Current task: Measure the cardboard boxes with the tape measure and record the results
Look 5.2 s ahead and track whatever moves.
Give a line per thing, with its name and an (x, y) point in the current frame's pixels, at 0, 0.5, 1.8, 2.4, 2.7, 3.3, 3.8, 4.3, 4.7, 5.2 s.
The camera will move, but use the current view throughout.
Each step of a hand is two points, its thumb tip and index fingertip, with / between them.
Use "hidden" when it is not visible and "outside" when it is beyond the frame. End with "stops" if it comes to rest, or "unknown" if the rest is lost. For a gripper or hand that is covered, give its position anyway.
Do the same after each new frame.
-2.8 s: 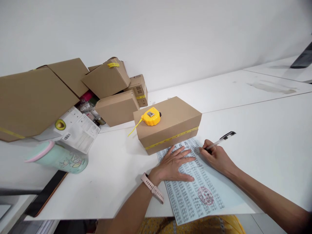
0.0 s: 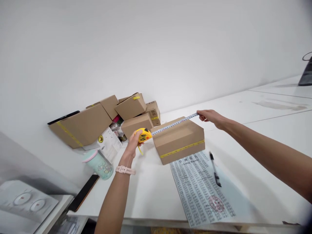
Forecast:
yellow tape measure: (144, 135) (145, 141) (149, 148) (183, 158) (189, 159) (193, 160) (157, 169) (150, 144) (175, 160) (179, 166)
cardboard box with yellow tape stripe: (178, 140) (178, 140) (178, 140) (177, 139) (177, 141) (177, 142) (177, 139) (177, 135) (173, 129) (172, 128)
left hand: (143, 130)/(145, 133) (144, 136)/(145, 138) (151, 147)/(153, 143) (175, 146)/(184, 152) (179, 145)/(187, 150) (183, 145)/(188, 149) (157, 163)/(153, 160) (148, 137)/(150, 138) (175, 155)/(172, 148) (179, 159)/(178, 155)
right hand: (195, 113)/(200, 119) (188, 123)/(192, 127) (188, 115)/(192, 119) (176, 115)/(175, 117) (169, 121)/(167, 121) (166, 124)/(166, 124) (198, 121)/(195, 119) (185, 116)/(187, 118) (179, 113)/(177, 115) (177, 114)/(168, 110)

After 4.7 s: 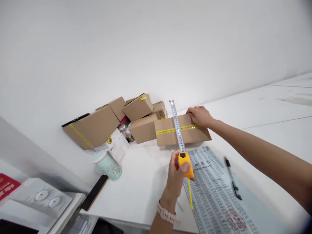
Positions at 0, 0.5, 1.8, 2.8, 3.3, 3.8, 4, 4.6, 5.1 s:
yellow tape measure: (185, 164) (189, 170) (187, 173) (194, 180) (205, 185) (174, 130) (175, 131) (173, 131) (173, 131)
black and white pen: (233, 178) (233, 178) (233, 178) (233, 178) (233, 178) (244, 178) (285, 170) (252, 164) (244, 161)
cardboard box with yellow tape stripe: (182, 131) (181, 130) (182, 130) (183, 138) (186, 138) stops
left hand: (187, 160)/(183, 152) (190, 165)/(189, 160) (186, 167)/(184, 159) (196, 181)/(195, 167) (211, 194)/(197, 161) (179, 134)/(173, 122) (184, 135)/(181, 126) (225, 185)/(215, 166) (224, 185)/(215, 166)
right hand: (188, 113)/(186, 115) (187, 114)/(176, 110) (187, 115)/(176, 114) (203, 120)/(202, 112) (215, 154)/(213, 152) (236, 163)/(229, 161) (260, 161)/(248, 156) (227, 162)/(228, 173) (222, 165)/(230, 172)

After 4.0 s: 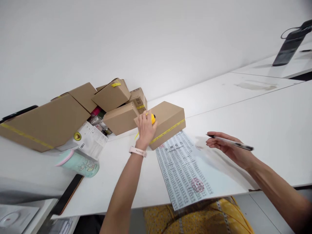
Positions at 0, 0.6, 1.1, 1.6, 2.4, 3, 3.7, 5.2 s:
black and white pen: (230, 142) (210, 141) (205, 139) stops
left hand: (158, 123)/(155, 114) (191, 161)/(185, 146) (191, 161)/(185, 146) unknown
right hand: (215, 138)/(208, 135) (192, 142)/(193, 151) (189, 145)/(195, 150) stops

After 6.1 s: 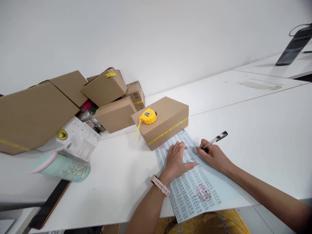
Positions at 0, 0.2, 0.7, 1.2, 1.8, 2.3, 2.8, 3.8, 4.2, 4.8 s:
black and white pen: (214, 141) (213, 141) (213, 141) (214, 140) (214, 141) (213, 140) (228, 150) (218, 144) (218, 143) (219, 154)
right hand: (197, 149)/(204, 152) (197, 148)/(204, 152) (197, 148)/(204, 152) (196, 148)/(204, 152) (196, 148)/(204, 152) (197, 147)/(204, 152) (204, 144)/(204, 144) (198, 148)/(206, 152) (199, 148)/(207, 152) (202, 145)/(202, 145)

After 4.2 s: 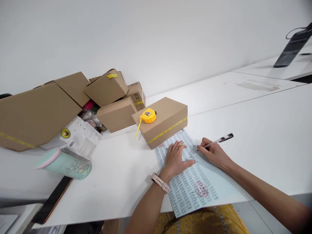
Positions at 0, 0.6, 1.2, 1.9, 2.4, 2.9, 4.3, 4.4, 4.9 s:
yellow tape measure: (149, 116) (149, 116) (149, 116) (143, 124) (187, 182) (105, 134) (124, 127) stops
black and white pen: (216, 142) (216, 152) (198, 155) stops
cardboard box with yellow tape stripe: (162, 122) (162, 122) (162, 122) (166, 128) stops
left hand: (195, 162)/(188, 147) (194, 161)/(188, 148) (156, 118)/(143, 111) (151, 130)/(140, 120) (202, 218)/(185, 172) (97, 130)/(106, 133) (118, 121)/(122, 123) (118, 122)/(122, 123) (116, 123)/(120, 124)
right hand: (197, 146)/(205, 150) (200, 143)/(200, 144) (207, 136)/(201, 128) (194, 135)/(194, 121) (215, 184)/(200, 187) (206, 97)/(204, 100) (177, 109)/(180, 113) stops

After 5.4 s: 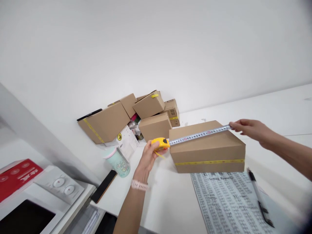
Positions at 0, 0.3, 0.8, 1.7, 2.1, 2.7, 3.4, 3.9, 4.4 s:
yellow tape measure: (161, 144) (220, 212) (232, 184) (172, 171) (167, 155) (217, 199) (221, 200) (231, 232) outside
cardboard box with yellow tape stripe: (206, 148) (206, 148) (206, 148) (205, 148) (203, 139) (201, 135) (201, 136) (196, 149) (200, 150)
left hand: (161, 143)/(159, 143) (225, 229)/(213, 188) (225, 178)/(232, 174) (172, 169)/(168, 161) (171, 154)/(168, 147) (221, 203)/(210, 179) (231, 211)/(219, 185) (219, 218)/(225, 221) outside/(231, 221)
right hand: (229, 122)/(232, 127) (205, 117)/(209, 121) (193, 126)/(196, 127) (234, 134)/(225, 127) (214, 114)/(215, 118) (212, 117)/(197, 112) (209, 118)/(196, 116) (218, 152)/(210, 143) outside/(288, 164)

